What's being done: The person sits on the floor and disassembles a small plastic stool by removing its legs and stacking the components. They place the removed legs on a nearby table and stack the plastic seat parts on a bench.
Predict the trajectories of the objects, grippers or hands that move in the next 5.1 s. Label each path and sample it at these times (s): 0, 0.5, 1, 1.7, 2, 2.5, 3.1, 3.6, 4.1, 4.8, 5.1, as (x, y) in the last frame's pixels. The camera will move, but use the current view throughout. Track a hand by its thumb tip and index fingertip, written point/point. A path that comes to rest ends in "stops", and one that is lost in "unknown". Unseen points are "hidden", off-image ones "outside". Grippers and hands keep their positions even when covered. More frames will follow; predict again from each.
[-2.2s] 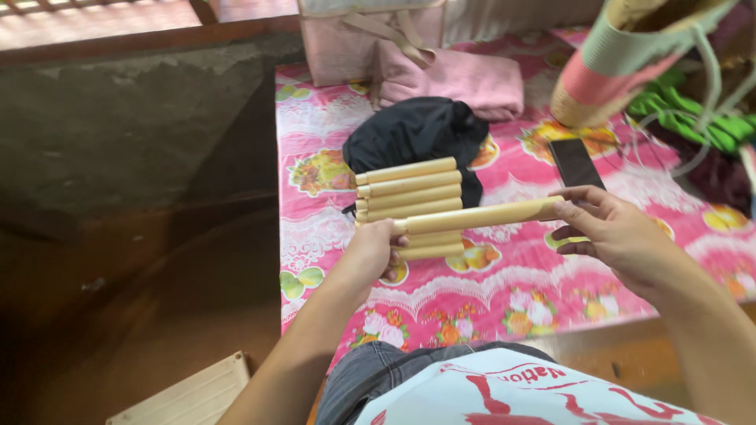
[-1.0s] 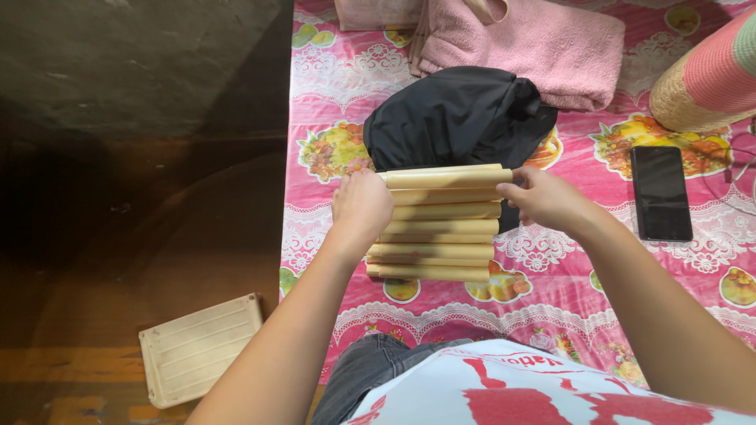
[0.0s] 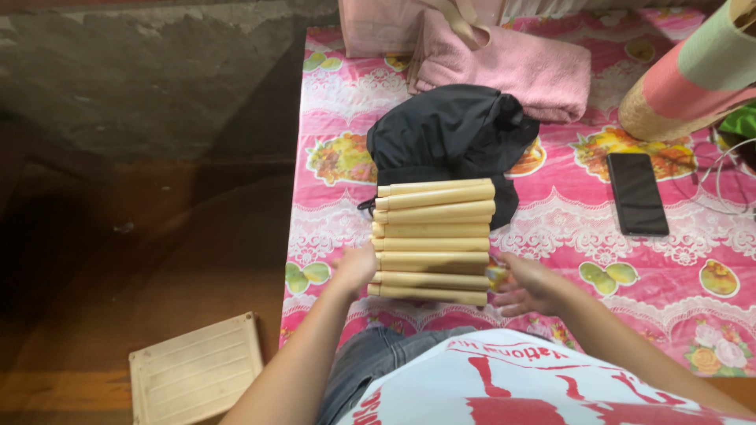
pair of cream plastic stool legs: (430, 287) (433, 293) (434, 297) (443, 307) (444, 273) (439, 250) (437, 249) (428, 249) stops
pair of cream plastic stool legs: hidden hidden hidden hidden hidden hidden (434, 271) (432, 281) (431, 291) stops
left hand: (366, 243)/(344, 250) (377, 267)/(373, 271) (375, 269)/(367, 277) (384, 288)/(383, 294) (377, 253)/(378, 250) (375, 236)/(373, 236) (376, 234)/(359, 228) (378, 276)/(345, 272) (374, 278)/(354, 275) (378, 282)/(360, 270) (376, 281)/(361, 261)
right hand: (502, 254)/(497, 269) (495, 275)/(486, 280) (501, 286)/(494, 281) (498, 292)/(486, 290) (511, 265)/(495, 262) (496, 241)/(484, 235) (509, 243)/(504, 237) (491, 291)/(493, 293) (488, 287)/(480, 293) (497, 282)/(489, 280) (499, 274)/(496, 269)

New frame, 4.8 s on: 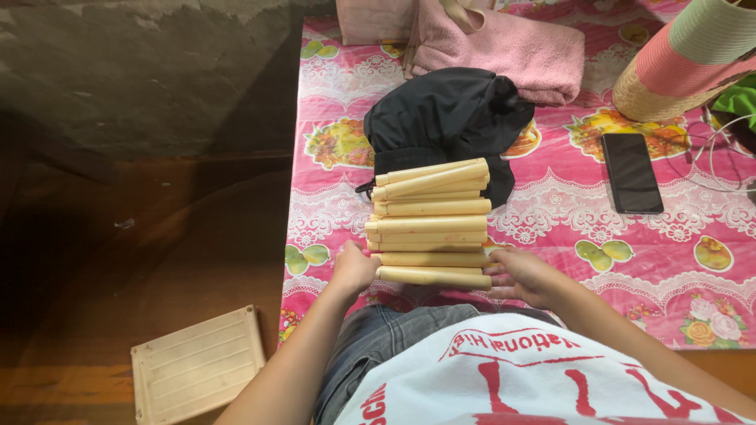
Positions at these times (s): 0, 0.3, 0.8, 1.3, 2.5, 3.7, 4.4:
pair of cream plastic stool legs: (433, 269) (431, 267) (431, 252) (412, 270) stops
left hand: (375, 260)/(358, 249) (374, 260)/(359, 241) (371, 246)/(357, 231) (369, 256)/(342, 245) (365, 237)/(346, 233) (232, 356)/(268, 333) outside
right hand: (493, 258)/(485, 257) (495, 250)/(492, 247) (496, 239)/(492, 233) (498, 249)/(493, 248) (508, 230)/(504, 222) (378, 370)/(368, 350) outside

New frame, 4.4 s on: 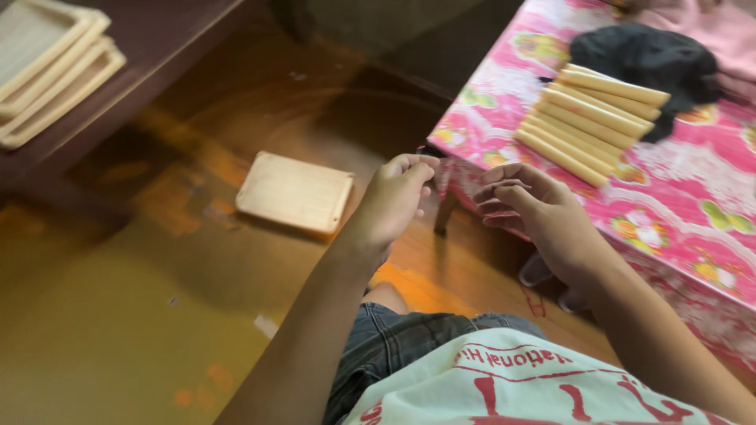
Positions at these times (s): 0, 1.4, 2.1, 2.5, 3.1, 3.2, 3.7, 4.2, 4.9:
cream ribbed plastic tray: (295, 192) (295, 192) (295, 192) (295, 192) (295, 192) (295, 192) (338, 179) (333, 172) (325, 138)
left hand: (429, 169)/(441, 167) (123, 169)/(143, 171) (181, 93)/(194, 95) (256, 96)/(263, 96) (302, 125)/(300, 120) (300, 127)/(299, 127) (299, 150)/(298, 154) (287, 168)/(284, 176) (273, 129)/(267, 134)
right hand: (503, 187)/(489, 185) (228, 139)/(226, 140) (271, 106)/(272, 105) (322, 120)/(322, 117) (388, 155)/(392, 160) (392, 161)/(396, 166) (384, 211)/(392, 217) (376, 191)/(378, 200) (370, 149)/(374, 150)

